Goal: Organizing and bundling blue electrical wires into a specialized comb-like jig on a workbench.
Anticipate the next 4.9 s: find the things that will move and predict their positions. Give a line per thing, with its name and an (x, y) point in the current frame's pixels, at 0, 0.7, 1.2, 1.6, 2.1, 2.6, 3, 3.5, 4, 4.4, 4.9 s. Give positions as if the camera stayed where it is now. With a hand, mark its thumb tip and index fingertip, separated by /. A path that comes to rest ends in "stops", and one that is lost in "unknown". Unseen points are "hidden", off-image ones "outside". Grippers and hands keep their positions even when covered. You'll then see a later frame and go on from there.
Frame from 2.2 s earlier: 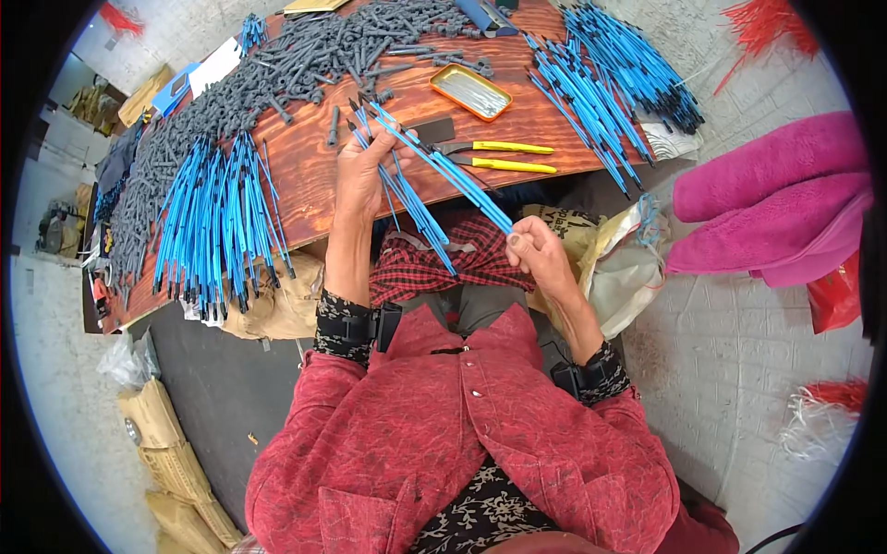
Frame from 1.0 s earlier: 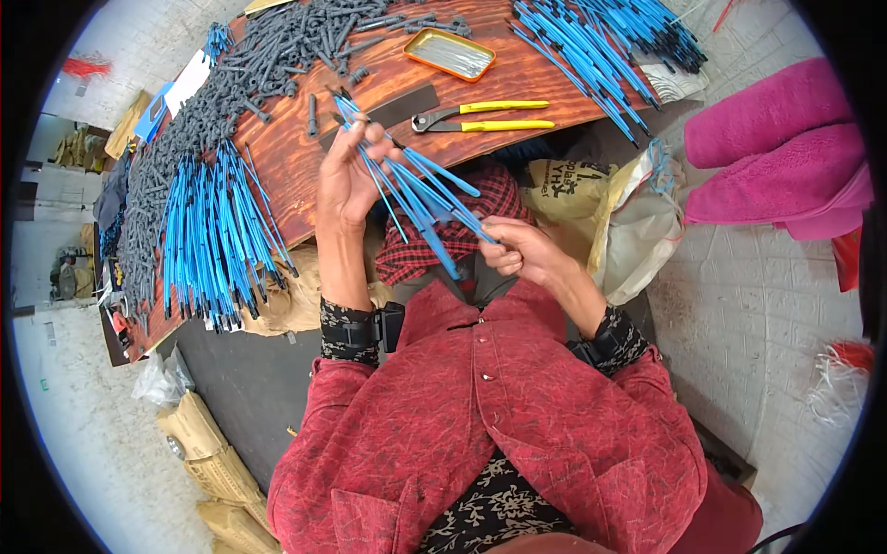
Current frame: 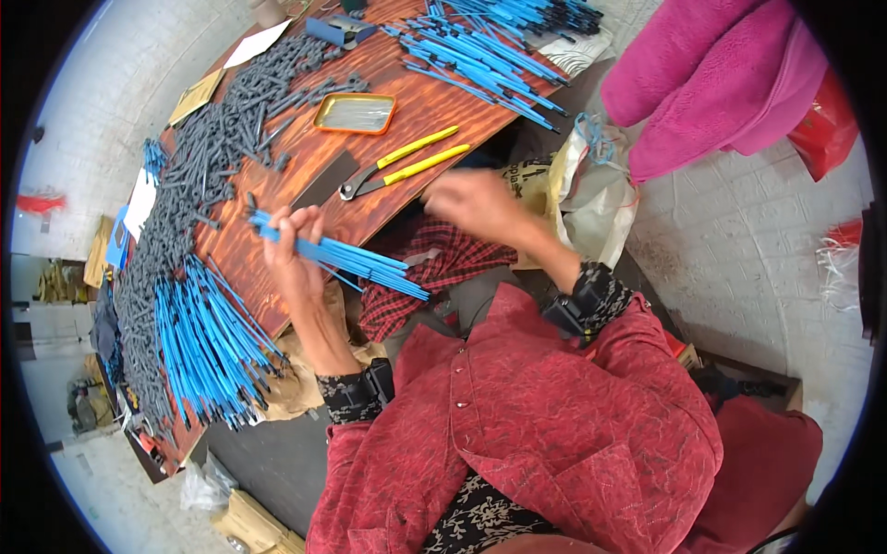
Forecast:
bundle of blue black-tipped rods: (341, 256) (341, 253) (342, 253) (338, 253) (341, 255) (333, 249) (341, 250) (338, 254) (349, 255) (359, 274) (328, 254)
blue hinged rod 2: hidden hidden hidden (460, 34) (399, 81) (352, 207) (340, 191) (344, 209) (369, 233) hidden hidden
left hand: (287, 218)/(289, 203) (278, 222)/(279, 211) (283, 220)/(284, 210) (282, 220)/(284, 212) (291, 218)/(291, 208) (280, 209)/(288, 194) (279, 208)/(286, 211) (281, 215)/(280, 196) (295, 223)/(290, 198) (323, 262)/(324, 250) (286, 220)/(283, 208)
right hand: (440, 206)/(443, 195) (527, 108)/(523, 126) (520, 78)/(533, 78) (514, 44)/(518, 58) (484, 122)/(484, 125) (444, 224)/(444, 226) (440, 212)/(441, 212) (442, 228)/(443, 228) (434, 249)/(435, 260) (399, 329)/(375, 268) (525, 114)/(541, 116)

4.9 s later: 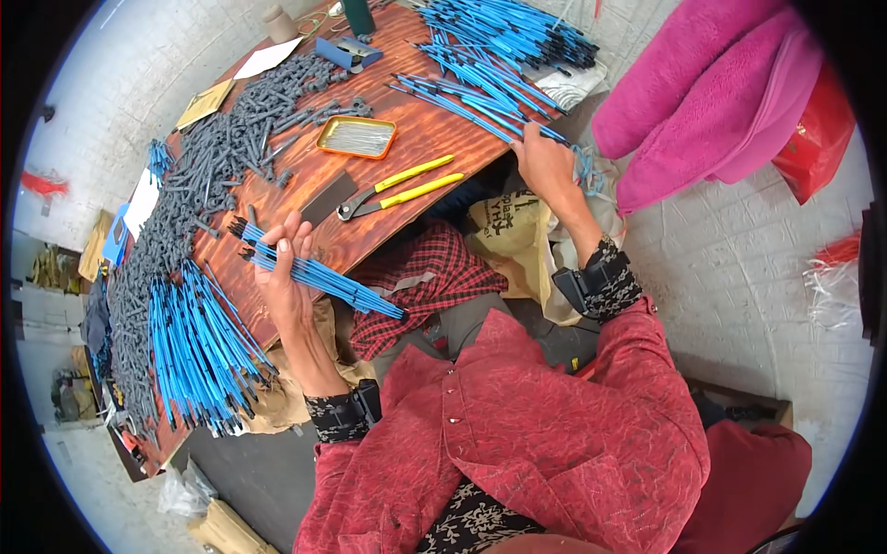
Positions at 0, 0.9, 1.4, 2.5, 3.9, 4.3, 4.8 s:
bundle of blue black-tipped rods: (322, 274) (325, 279) (327, 283) (318, 277) (309, 293) (322, 297) (342, 271)
blue hinged rod 3: hidden (490, 90) (511, 81) (347, 235) (337, 271) hidden hidden
left hand: (283, 239)/(281, 227) (277, 245)/(274, 233) (277, 248)/(274, 237) (272, 240)/(277, 231) (268, 285)/(274, 267) (244, 358)/(310, 263) (301, 262)/(339, 250)
right hand: (515, 146)/(530, 148) (529, 131)/(545, 125) (552, 130)/(545, 139) (443, 264)/(426, 251) (418, 311)/(411, 293) (388, 349)/(350, 306) (379, 291)/(361, 271)

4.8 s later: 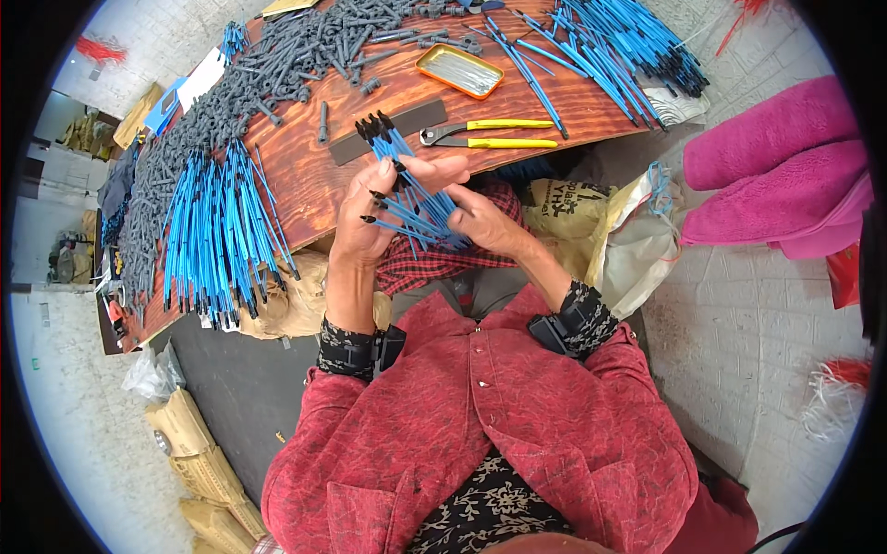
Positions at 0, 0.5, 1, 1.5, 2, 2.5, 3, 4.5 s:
blue hinged rod 4: (529, 78) (529, 78) (529, 78) (516, 63) (548, 41) (449, 129) (436, 142) (436, 168)
left hand: (383, 164)/(427, 167) (399, 163)/(413, 133) (387, 148)/(410, 170) (352, 139)/(371, 128) (361, 144)/(377, 133) (378, 126)/(375, 110) (363, 127)/(367, 123) (373, 141)/(368, 130)
right hand: (447, 225)/(426, 200) (420, 218)/(426, 196) (415, 229)/(430, 195) (535, 118)/(544, 121) (592, 95)/(590, 99) (550, 173)/(551, 170) (527, 194)/(531, 190) (509, 212)/(508, 205)

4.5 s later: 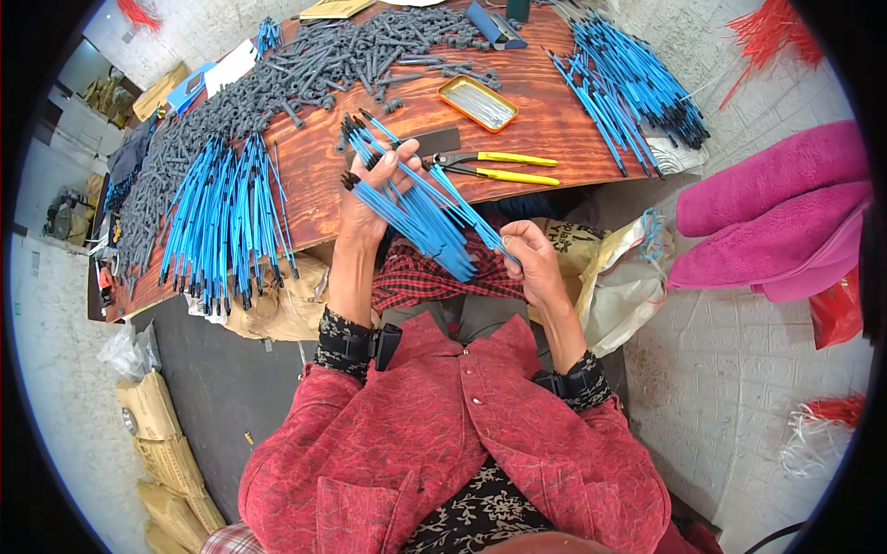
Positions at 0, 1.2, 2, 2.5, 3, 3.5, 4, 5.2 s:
bundle of blue black-tipped rods: (413, 211) (391, 218) (398, 209) (401, 200) (400, 207) (400, 207) (396, 208) (407, 196)
blue hinged rod 5: (592, 114) (592, 114) (610, 116) (476, 164) (439, 186) (441, 203) (438, 204) hidden
left hand: (391, 156)/(387, 145) (372, 170)/(373, 156) (354, 174)/(366, 156) (395, 152)/(389, 133) (396, 152)/(395, 143) (389, 156)/(390, 148) (376, 158)/(380, 146) (406, 156)/(413, 139)
right hand: (507, 240)/(506, 234) (480, 229)/(477, 208) (603, 186)/(592, 174) (511, 285)/(500, 274) (495, 307)/(484, 296) (483, 278)/(475, 257) (485, 267)/(474, 249) (485, 199)/(476, 193)

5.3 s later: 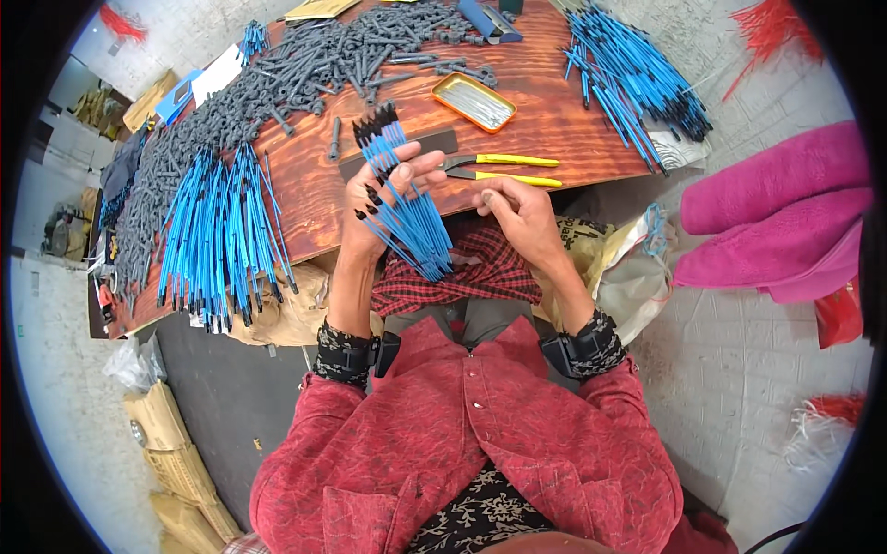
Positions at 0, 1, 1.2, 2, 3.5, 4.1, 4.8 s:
blue hinged rod 6: hidden hidden hidden (616, 110) (531, 96) (463, 169) (447, 196)
left hand: (405, 165)/(411, 144) (435, 177)/(439, 170) (430, 173)/(437, 172) (403, 165)/(407, 151) (395, 170)/(396, 159) (391, 163)/(397, 155) (371, 170)/(374, 154)
right hand: (486, 197)/(477, 189) (415, 155)/(405, 133) (418, 155)/(406, 136) (638, 145)/(647, 142) (603, 173)/(599, 175) (543, 224)/(549, 220) (514, 250)/(519, 245)

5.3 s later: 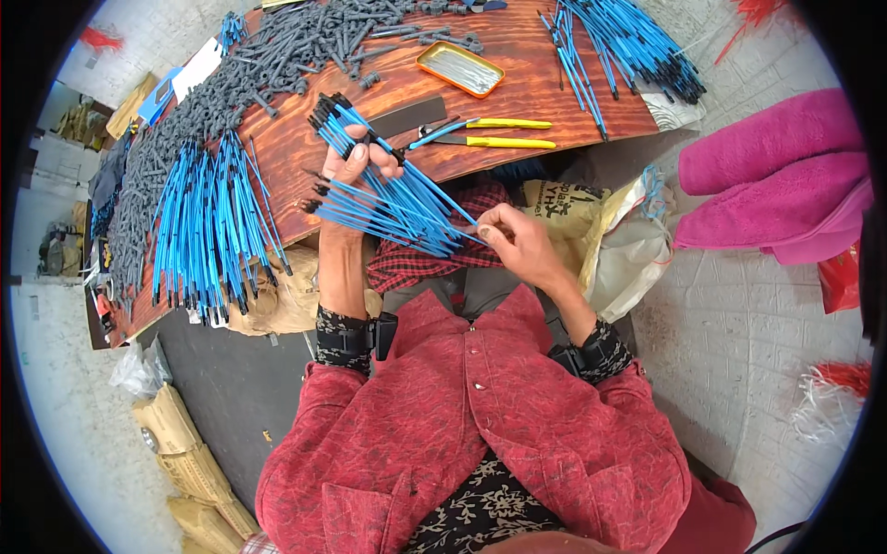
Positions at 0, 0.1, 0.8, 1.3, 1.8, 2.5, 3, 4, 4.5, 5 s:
left hand: (358, 150)/(361, 130) (356, 165)/(360, 141) (411, 152)/(408, 133) (417, 152)/(418, 141) (399, 145)/(420, 149) (401, 145)/(417, 150) (406, 148)/(419, 157) (395, 141)/(405, 132) (394, 143)/(403, 129) (381, 138)/(397, 126)
right hand: (481, 235)/(484, 232) (482, 220)/(490, 204) (452, 185)/(456, 178) (404, 129)/(398, 110) (398, 132)/(398, 139) (391, 132)/(383, 123) (373, 129)/(362, 118) (459, 68)/(466, 65) (460, 61)/(468, 63) (524, 83)/(512, 86)

